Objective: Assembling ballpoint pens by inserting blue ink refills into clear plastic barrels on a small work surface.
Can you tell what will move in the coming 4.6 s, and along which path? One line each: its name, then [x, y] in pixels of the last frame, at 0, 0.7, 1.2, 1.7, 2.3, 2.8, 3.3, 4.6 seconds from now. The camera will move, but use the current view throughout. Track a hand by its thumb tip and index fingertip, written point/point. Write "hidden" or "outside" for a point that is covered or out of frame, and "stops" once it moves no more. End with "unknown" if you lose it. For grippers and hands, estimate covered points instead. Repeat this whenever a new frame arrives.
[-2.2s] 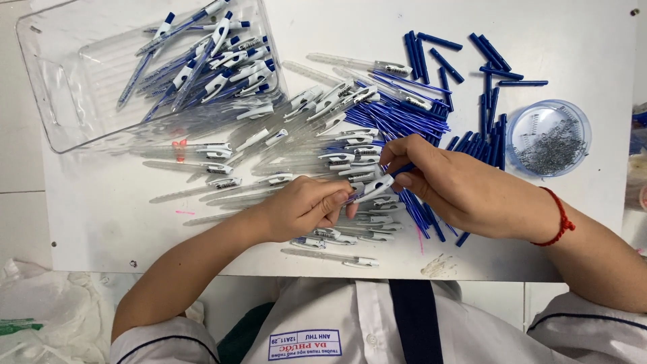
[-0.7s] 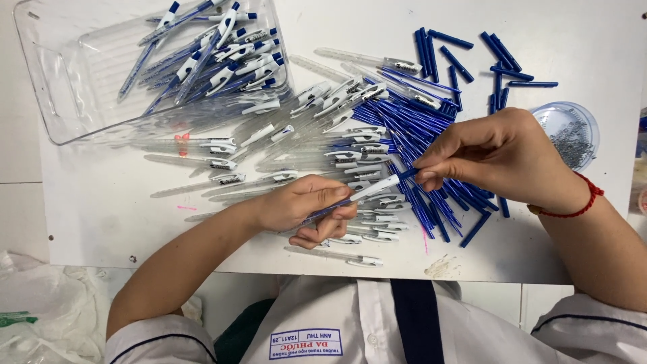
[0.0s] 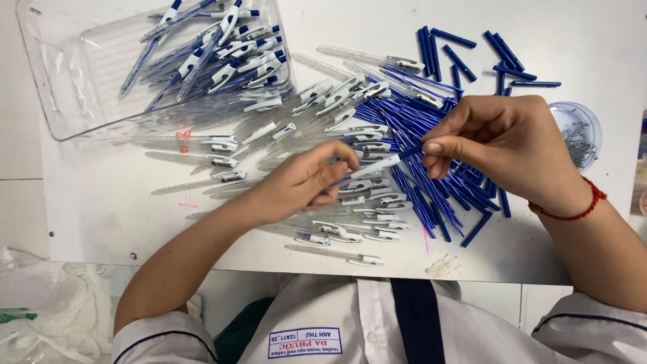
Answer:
clear pen with white clip and blue button: [359, 174] [357, 157] [358, 160] [363, 161] [320, 111] [195, 12] stops
clear pen barrel with white clip: hidden hidden hidden hidden hidden hidden [335, 108] [373, 127]
left hand: [344, 166]/[356, 170] [342, 171]/[342, 166] [341, 169]/[335, 162] [344, 174]/[348, 169] [297, 115]/[293, 109] [208, 56]/[209, 55] [318, 132]/[318, 121] [336, 147]/[336, 144]
right hand: [434, 147]/[435, 145] [428, 144]/[435, 144] [427, 151]/[434, 151] [418, 160]/[420, 156] [428, 129]/[421, 109] [452, 118]/[448, 106] [566, 132]/[582, 122] [559, 129]/[576, 119]

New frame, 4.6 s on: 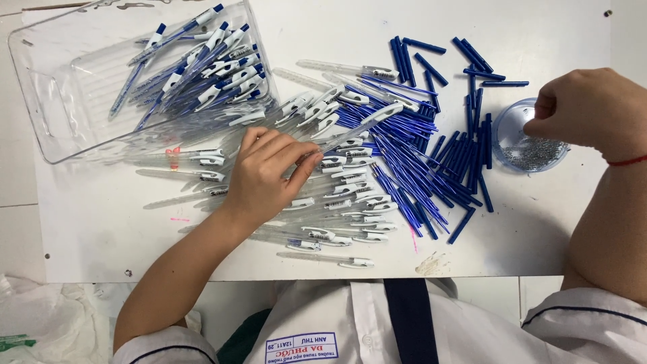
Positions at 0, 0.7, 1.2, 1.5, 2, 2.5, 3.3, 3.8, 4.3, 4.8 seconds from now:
clear pen barrel with white clip: [352, 133] [354, 137] [355, 138] [365, 151] [376, 158] [373, 160] [375, 166] [368, 164] [368, 156] [364, 149]
small metal spring: hidden hidden hidden [480, 133] [444, 133] [443, 136] [433, 157] hidden hidden hidden
left hand: [318, 155]/[318, 152] [318, 158]/[319, 153] [320, 159]/[321, 154] [328, 169]/[330, 164] [326, 174]/[335, 177] [324, 174]/[334, 177] [326, 177]/[334, 178] [321, 169]/[333, 178] [316, 169]/[328, 174] [313, 155]/[322, 165]
right hand: [538, 126]/[553, 115] [552, 118]/[544, 119] [548, 110]/[541, 114] [501, 126]/[493, 118] [450, 138]/[465, 127] [447, 147]/[460, 134] [441, 173]/[448, 162] [442, 171]/[425, 155] [428, 137]/[407, 126] [425, 141]/[413, 127]

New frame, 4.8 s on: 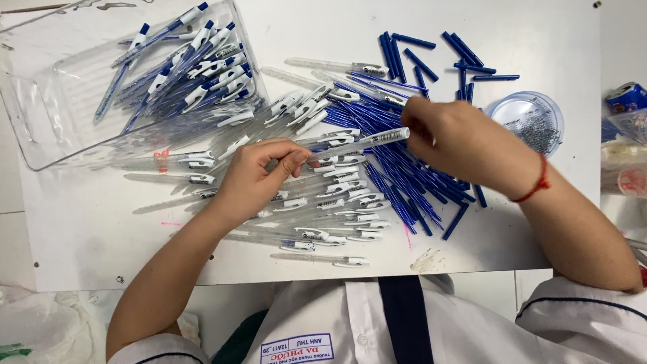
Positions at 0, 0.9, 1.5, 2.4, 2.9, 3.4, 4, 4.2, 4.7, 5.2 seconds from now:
clear pen barrel with white clip: [356, 146] [359, 158] [369, 171] [325, 128] [356, 130] [361, 138] [362, 145] [364, 149] [362, 142] [358, 133]
thin blue ink refill: hidden [418, 151] [372, 171] [323, 130] [348, 135] [350, 142] [351, 148] [352, 152] [350, 145] [346, 137]
blue plastic plunger tube: hidden hidden hidden hidden hidden [448, 116] [424, 130] [423, 134] [419, 126] [415, 114]
left hand: [304, 153]/[313, 163] [313, 166]/[319, 163] [321, 177]/[327, 176] [293, 152]/[309, 166] [306, 150]/[317, 158] [315, 164]/[318, 156] [318, 169]/[320, 161] [319, 171]/[322, 160] [315, 168]/[318, 156] [309, 162]/[311, 151]
right hand: [417, 137]/[405, 123] [438, 159]/[425, 153] [455, 110]/[405, 99] [434, 131]/[452, 123] [426, 140]/[439, 134] [439, 135]/[432, 126] [438, 118]/[419, 91] [438, 129]/[430, 94] [424, 109]/[431, 76] [429, 118]/[431, 112]

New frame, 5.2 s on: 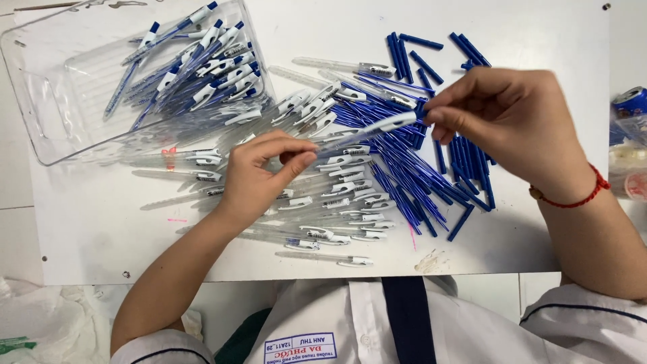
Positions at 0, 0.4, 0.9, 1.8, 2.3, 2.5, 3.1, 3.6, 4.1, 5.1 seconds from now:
clear pen barrel with white clip: [364, 132] [364, 137] [361, 128] [205, 90] hidden hidden hidden hidden hidden hidden
small metal spring: hidden hidden hidden hidden hidden hidden hidden hidden [388, 167] [378, 183]
left hand: [315, 161]/[316, 149] [316, 165]/[317, 154] [310, 158]/[311, 146] [173, 83]/[186, 76] [301, 133]/[303, 119] [312, 138]/[316, 126] [342, 178]/[349, 171] [342, 177]/[345, 169] [337, 174]/[340, 166] [348, 183]/[352, 173]
right hand: [436, 119]/[438, 112] [423, 124]/[426, 118] [430, 117]/[425, 100] [459, 84]/[452, 67] [500, 88]/[500, 77] [532, 92]/[541, 81] [528, 116]/[549, 113] [539, 105]/[550, 105] [403, 179]/[389, 167] [379, 192]/[381, 168]

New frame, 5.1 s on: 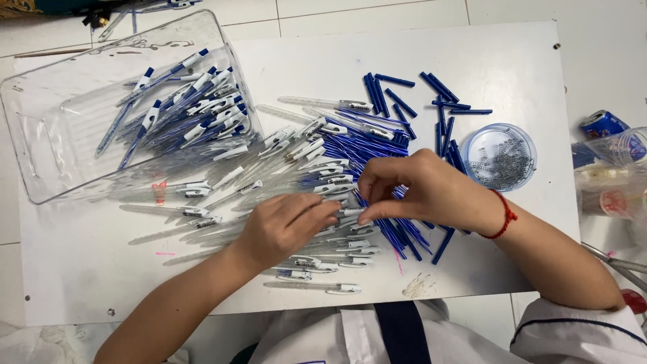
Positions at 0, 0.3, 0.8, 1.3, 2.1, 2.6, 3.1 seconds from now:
clear pen barrel with white clip: [315, 214] [308, 199] [308, 192] [308, 193] [309, 200] [308, 200] [301, 202]
thin blue ink refill: hidden hidden [389, 177] [381, 185] [379, 191] [373, 190] [332, 194]
left hand: [333, 212]/[337, 203] [318, 202]/[323, 189] [318, 194]/[321, 184] [318, 195]/[322, 185] [321, 203]/[322, 193] [320, 201]/[321, 193] [312, 205]/[313, 189]
right hand: [362, 220]/[362, 198] [393, 192]/[394, 186] [417, 184]/[407, 181] [407, 192]/[395, 187] [382, 171]/[366, 149] [386, 160]/[373, 148] [390, 164]/[371, 127]

